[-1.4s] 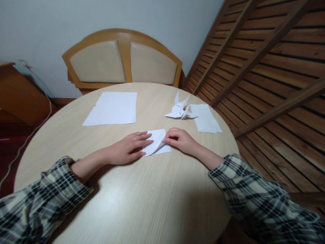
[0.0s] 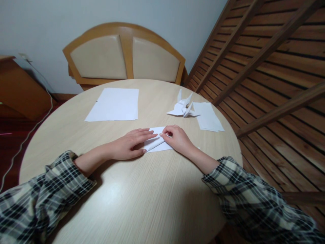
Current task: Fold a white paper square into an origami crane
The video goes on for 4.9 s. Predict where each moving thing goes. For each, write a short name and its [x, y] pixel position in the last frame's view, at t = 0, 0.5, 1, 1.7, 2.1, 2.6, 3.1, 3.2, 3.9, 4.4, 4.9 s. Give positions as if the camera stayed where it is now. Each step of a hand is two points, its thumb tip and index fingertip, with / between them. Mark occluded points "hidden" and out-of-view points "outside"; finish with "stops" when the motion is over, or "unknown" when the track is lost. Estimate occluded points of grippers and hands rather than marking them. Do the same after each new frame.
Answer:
left hand: [145, 150]/[157, 137] [145, 152]/[157, 145] [145, 152]/[157, 145] [152, 149]/[158, 145] [157, 146]/[159, 146] [154, 147]/[156, 144] [149, 154]/[157, 144] [148, 155]/[157, 144] [150, 159]/[155, 143] [147, 149]/[152, 145] [146, 149]/[151, 146]

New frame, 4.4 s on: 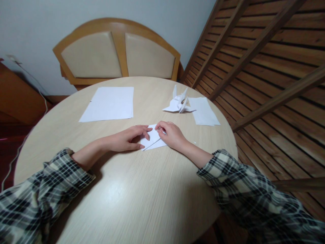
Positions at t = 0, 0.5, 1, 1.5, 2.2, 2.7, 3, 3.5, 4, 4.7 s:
left hand: [143, 147]/[148, 142] [142, 147]/[147, 143] [149, 148]/[146, 145] [148, 148]/[146, 145] [149, 149]/[155, 138] [149, 141]/[155, 139] [153, 143]/[154, 138] [152, 144]/[154, 138] [151, 147]/[154, 138] [151, 147]/[154, 139]

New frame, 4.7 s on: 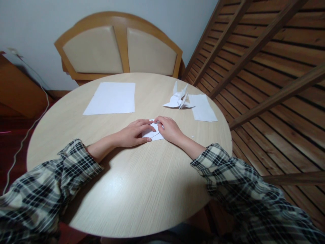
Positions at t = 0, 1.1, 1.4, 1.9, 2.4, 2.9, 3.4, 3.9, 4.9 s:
left hand: [151, 139]/[154, 132] [147, 143]/[155, 129] [148, 141]/[154, 132] [149, 138]/[155, 133] [155, 133]/[157, 132] [157, 133]/[160, 131] stops
right hand: [160, 124]/[153, 124] [159, 124]/[153, 123] [159, 124]/[154, 122] [161, 123]/[157, 118] [161, 124]/[156, 119] [162, 124]/[155, 119] [161, 125]/[155, 120] [161, 125]/[155, 121] [157, 128]/[160, 117]

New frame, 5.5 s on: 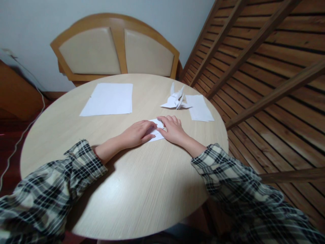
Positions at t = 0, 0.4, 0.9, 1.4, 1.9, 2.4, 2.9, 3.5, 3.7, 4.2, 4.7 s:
left hand: [155, 136]/[155, 129] [155, 136]/[155, 129] [154, 136]/[159, 130] [154, 135]/[160, 130] [154, 135]/[161, 132] [154, 135]/[158, 130] [154, 137]/[155, 128] [154, 135]/[156, 126] [153, 136]/[155, 125] [152, 135]/[156, 126] [152, 134]/[152, 123]
right hand: [158, 127]/[157, 119] [159, 125]/[158, 122] [160, 124]/[162, 128] [161, 125]/[162, 129] [163, 123]/[164, 125] [161, 126]/[161, 125] [157, 127]/[161, 124] [154, 130]/[160, 125] [158, 128]/[162, 124] [162, 126]/[162, 124] [162, 126]/[161, 126]

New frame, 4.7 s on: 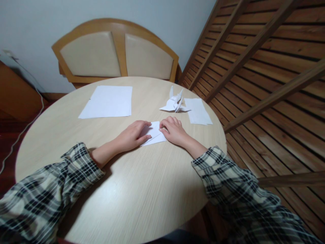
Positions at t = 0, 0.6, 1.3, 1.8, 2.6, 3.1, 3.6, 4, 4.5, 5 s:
folded white paper square: [154, 133] [153, 134] [155, 134] [155, 135] [152, 137] [148, 139] stops
left hand: [151, 136]/[151, 126] [151, 138]/[150, 130] [147, 146]/[149, 137] [147, 145]/[149, 140] [144, 134]/[143, 137] [143, 131]/[140, 135] stops
right hand: [161, 129]/[160, 129] [159, 131]/[155, 132] [159, 131]/[154, 131] [159, 132]/[154, 132] [157, 138]/[151, 136] [153, 140]/[148, 138] stops

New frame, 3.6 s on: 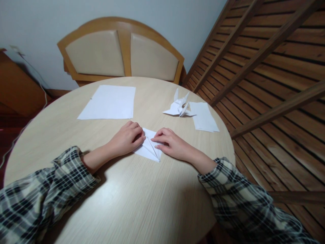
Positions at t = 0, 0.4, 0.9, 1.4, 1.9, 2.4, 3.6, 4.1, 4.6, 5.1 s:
left hand: [145, 136]/[141, 139] [145, 137]/[141, 138] [145, 137]/[142, 138] [145, 136]/[142, 138] [145, 137]/[142, 137] [145, 137]/[142, 137] [145, 138]/[145, 140] [154, 154]/[145, 143] [154, 152]/[145, 143] [154, 153]/[143, 150]
right hand: [155, 146]/[148, 143] [155, 146]/[148, 143] [155, 146]/[149, 143] [155, 147]/[148, 143] [155, 152]/[149, 144] [155, 151]/[154, 146] [158, 160]/[159, 161] [157, 161]/[159, 161] [161, 160]/[158, 162] [163, 161]/[159, 165]

